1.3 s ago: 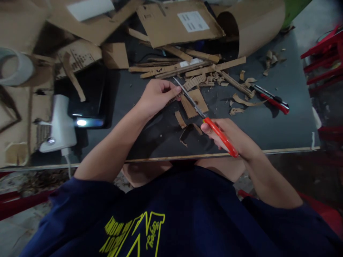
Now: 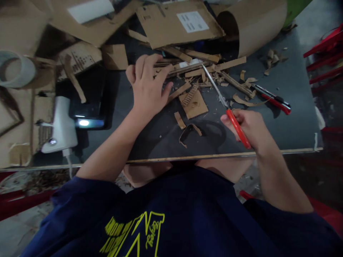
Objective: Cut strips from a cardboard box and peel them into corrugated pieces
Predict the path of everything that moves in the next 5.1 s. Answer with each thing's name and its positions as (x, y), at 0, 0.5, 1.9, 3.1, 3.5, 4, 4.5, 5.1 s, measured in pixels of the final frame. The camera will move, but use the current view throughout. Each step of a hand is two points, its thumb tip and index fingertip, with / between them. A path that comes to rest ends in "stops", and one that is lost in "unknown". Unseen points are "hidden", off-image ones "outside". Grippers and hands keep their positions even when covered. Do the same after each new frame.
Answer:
red and yellow scissors: (228, 111) hidden (216, 125) hidden (214, 124) stops
corrugated cardboard strip: (190, 95) (190, 98) (166, 72) (170, 75) (170, 76) stops
curved corrugated cardboard offcut: (157, 87) (146, 78) stops
left hand: (174, 85)/(173, 73) (185, 91)/(183, 95) (161, 63)/(171, 67) (176, 78)/(173, 77) (174, 76)/(172, 75) (176, 77)/(173, 77) stops

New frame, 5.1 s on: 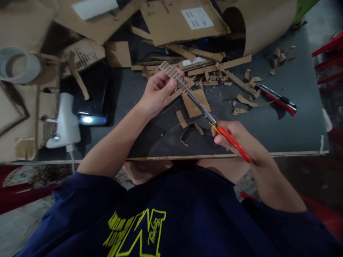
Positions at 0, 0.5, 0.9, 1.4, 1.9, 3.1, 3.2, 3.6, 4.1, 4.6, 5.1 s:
corrugated cardboard strip: (175, 76) (174, 81) (173, 81) (172, 81) (173, 83) (174, 84) (173, 84) (175, 85) (177, 86) stops
left hand: (179, 76)/(174, 76) (188, 91)/(180, 83) (185, 94)/(180, 87) (181, 95)/(182, 89) (182, 99)/(184, 90) (183, 100)/(182, 92) (183, 100)/(181, 91) (183, 101)/(187, 90) (181, 97)/(184, 91) (180, 101)/(181, 93) (182, 102)/(183, 94)
right hand: (210, 138)/(217, 139) (210, 146)/(219, 139) (215, 151)/(214, 138) (215, 149)/(213, 137) (218, 150)/(211, 138) (211, 148)/(212, 138) (211, 149)/(213, 139) (208, 146)/(215, 140) (216, 148)/(214, 139) (211, 153)/(212, 137) (214, 150)/(213, 138)

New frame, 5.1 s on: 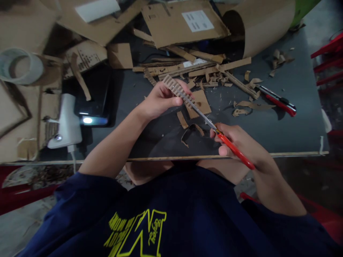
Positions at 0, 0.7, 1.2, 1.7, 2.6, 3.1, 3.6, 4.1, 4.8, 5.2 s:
right hand: (215, 150)/(213, 139) (208, 153)/(212, 137) (214, 150)/(212, 139) (212, 148)/(215, 141) (211, 146)/(216, 142) (207, 145)/(216, 142) (209, 144)/(218, 143) (209, 145)/(217, 142) (210, 144)/(219, 143) (204, 142)/(222, 145)

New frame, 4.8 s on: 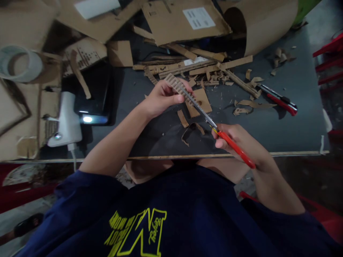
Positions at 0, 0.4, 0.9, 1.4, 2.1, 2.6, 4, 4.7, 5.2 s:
red and yellow scissors: (217, 130) (217, 130) (217, 131) (216, 130) (217, 131) (216, 130) (210, 129) (210, 125) (210, 121)
corrugated cardboard strip: (180, 88) (180, 88) (181, 89) (182, 93) (184, 95) (185, 95) (185, 101) (186, 98) (188, 94)
left hand: (184, 100)/(185, 92) (185, 101)/(187, 93) (185, 101)/(188, 93) (184, 103)/(186, 95) (185, 106)/(187, 99) (184, 103)/(187, 95) (192, 109)/(187, 102) (185, 100)/(189, 95) (193, 87)/(191, 91)
right hand: (211, 142)/(220, 142) (205, 141)/(223, 144) (207, 141)/(221, 145) (207, 143)/(212, 139) (205, 141)/(222, 145) (208, 145)/(215, 141) (203, 144)/(209, 139) (199, 131)/(220, 139) (197, 126)/(221, 135)

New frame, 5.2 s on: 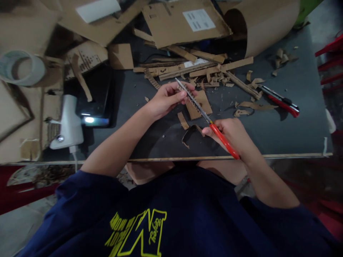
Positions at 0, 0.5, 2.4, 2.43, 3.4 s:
red and yellow scissors: (211, 124) hidden (226, 112) stops
corrugated cardboard strip: (189, 96) (183, 92) (189, 101) (189, 100) (186, 110)
blue hot glue gun: hidden hidden (198, 15) (199, 15) (265, 12)
flat cardboard sheet with white label: (186, 23) (186, 23) outside outside (174, 18)
left hand: (193, 90)/(191, 93) (184, 83)/(184, 84) (190, 97)/(192, 96) (191, 98)/(193, 98) (185, 103)/(188, 102)

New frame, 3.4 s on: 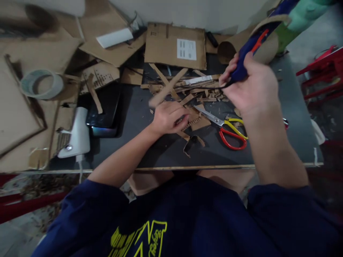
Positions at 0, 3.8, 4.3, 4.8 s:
corrugated cardboard strip: (188, 122) (195, 114) (187, 112) (187, 111)
blue hot glue gun: (250, 50) (231, 82) hidden hidden
left hand: (187, 116)/(189, 115) (189, 112)/(190, 111) (193, 117)/(184, 104) (190, 119)/(187, 110)
right hand: (249, 47)/(249, 49) (219, 95)/(223, 79) unknown

